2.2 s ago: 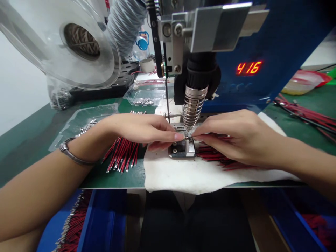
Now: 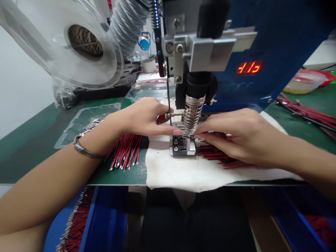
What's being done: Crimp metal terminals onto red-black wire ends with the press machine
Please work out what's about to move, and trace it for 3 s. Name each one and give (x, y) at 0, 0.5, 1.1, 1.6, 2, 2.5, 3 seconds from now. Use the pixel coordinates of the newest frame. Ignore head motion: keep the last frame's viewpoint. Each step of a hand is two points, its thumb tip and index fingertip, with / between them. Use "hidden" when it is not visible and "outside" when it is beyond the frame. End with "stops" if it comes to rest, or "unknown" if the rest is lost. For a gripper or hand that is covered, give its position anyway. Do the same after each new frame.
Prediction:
red-black wire: (204, 134) (204, 133) (204, 133) (204, 134) (205, 134) (213, 134) (247, 151)
small metal terminal: (186, 136) (186, 136) (186, 136) (186, 135) (186, 136) (188, 138) (215, 137)
left hand: (182, 135)/(157, 125) (182, 135)/(159, 125) (181, 134)/(158, 125) (180, 133)/(159, 126) (180, 133)/(161, 126) (178, 128)/(156, 122) (227, 205)/(235, 172)
right hand: (202, 136)/(196, 140) (202, 137)/(196, 140) (202, 136)/(196, 140) (202, 137)/(197, 138) (203, 138)/(197, 137) (204, 139)/(203, 140) (233, 154)/(235, 157)

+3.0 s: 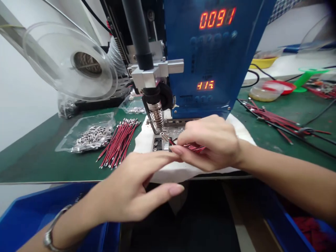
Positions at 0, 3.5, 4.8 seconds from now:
right hand: (174, 148)/(180, 151) (172, 160)/(178, 163) (193, 141)/(194, 141)

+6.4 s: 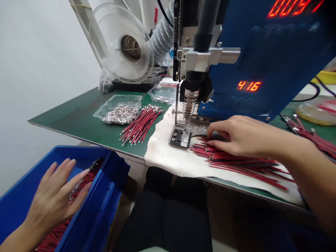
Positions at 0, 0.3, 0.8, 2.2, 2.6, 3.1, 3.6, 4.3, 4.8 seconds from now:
red-black wire: hidden hidden hidden (218, 133) (215, 134) (208, 133) (204, 131) (196, 131) (197, 131)
small metal terminal: hidden hidden hidden hidden (145, 108) (153, 153) (157, 139) (165, 139) (172, 138)
left hand: (88, 186)/(86, 172) (114, 138)/(105, 114) (139, 111)/(137, 104) (134, 110)/(131, 112) (146, 104)/(143, 105) (173, 142)/(173, 136) (160, 151)/(155, 149) (165, 142)/(166, 145) (173, 140)/(168, 143)
right hand: (211, 142)/(211, 141) (215, 142)/(215, 143) (217, 141)/(219, 146) (212, 134)/(209, 135) (208, 134)/(207, 136) (205, 136)/(203, 138) (205, 131)/(197, 134) (197, 133)/(190, 133) (195, 132)/(190, 134)

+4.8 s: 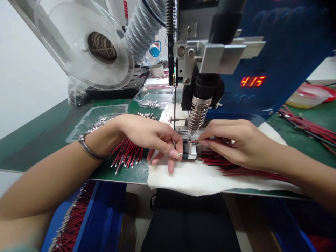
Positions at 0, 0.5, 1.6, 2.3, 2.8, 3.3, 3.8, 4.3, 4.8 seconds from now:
red-black wire: (206, 141) (207, 141) (209, 140) (209, 140) (213, 139) (212, 142) (212, 139) stops
small metal terminal: (180, 155) (187, 148) (189, 141) (188, 141) (183, 138) (187, 140) (190, 140) stops
left hand: (183, 158)/(176, 161) (188, 151)/(175, 153) (191, 142)/(175, 149) (192, 143)/(179, 156) (186, 141)/(170, 153) (189, 142)/(176, 153) (190, 141)/(185, 151) (191, 140)/(183, 153) (191, 141)/(188, 150)

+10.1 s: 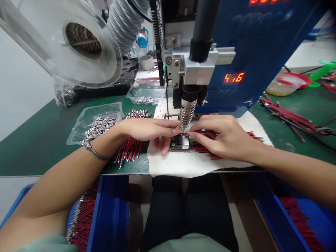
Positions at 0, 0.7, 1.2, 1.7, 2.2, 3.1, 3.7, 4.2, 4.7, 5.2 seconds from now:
red-black wire: (201, 132) (200, 132) (201, 132) (201, 131) (201, 132) (201, 132) (203, 136) (209, 139) (212, 138) (251, 137)
small metal terminal: (182, 132) (182, 132) (183, 132) (183, 132) (182, 132) (182, 133) (177, 133) (176, 136) (175, 139) (149, 130)
left hand: (183, 134)/(178, 142) (183, 134)/(176, 142) (181, 134)/(177, 142) (181, 134)/(178, 142) (182, 133)/(178, 141) (182, 133)/(178, 141) (180, 135)/(168, 144) (177, 141)/(163, 146) (174, 142)/(163, 144) (150, 130)/(136, 144)
right hand: (192, 133)/(189, 137) (192, 133)/(188, 136) (192, 133)/(189, 134) (192, 133)/(188, 134) (193, 133)/(187, 134) (197, 133)/(194, 139) (198, 137)/(196, 141) (206, 143)/(203, 150) (209, 145)/(207, 146) (244, 138)/(242, 140)

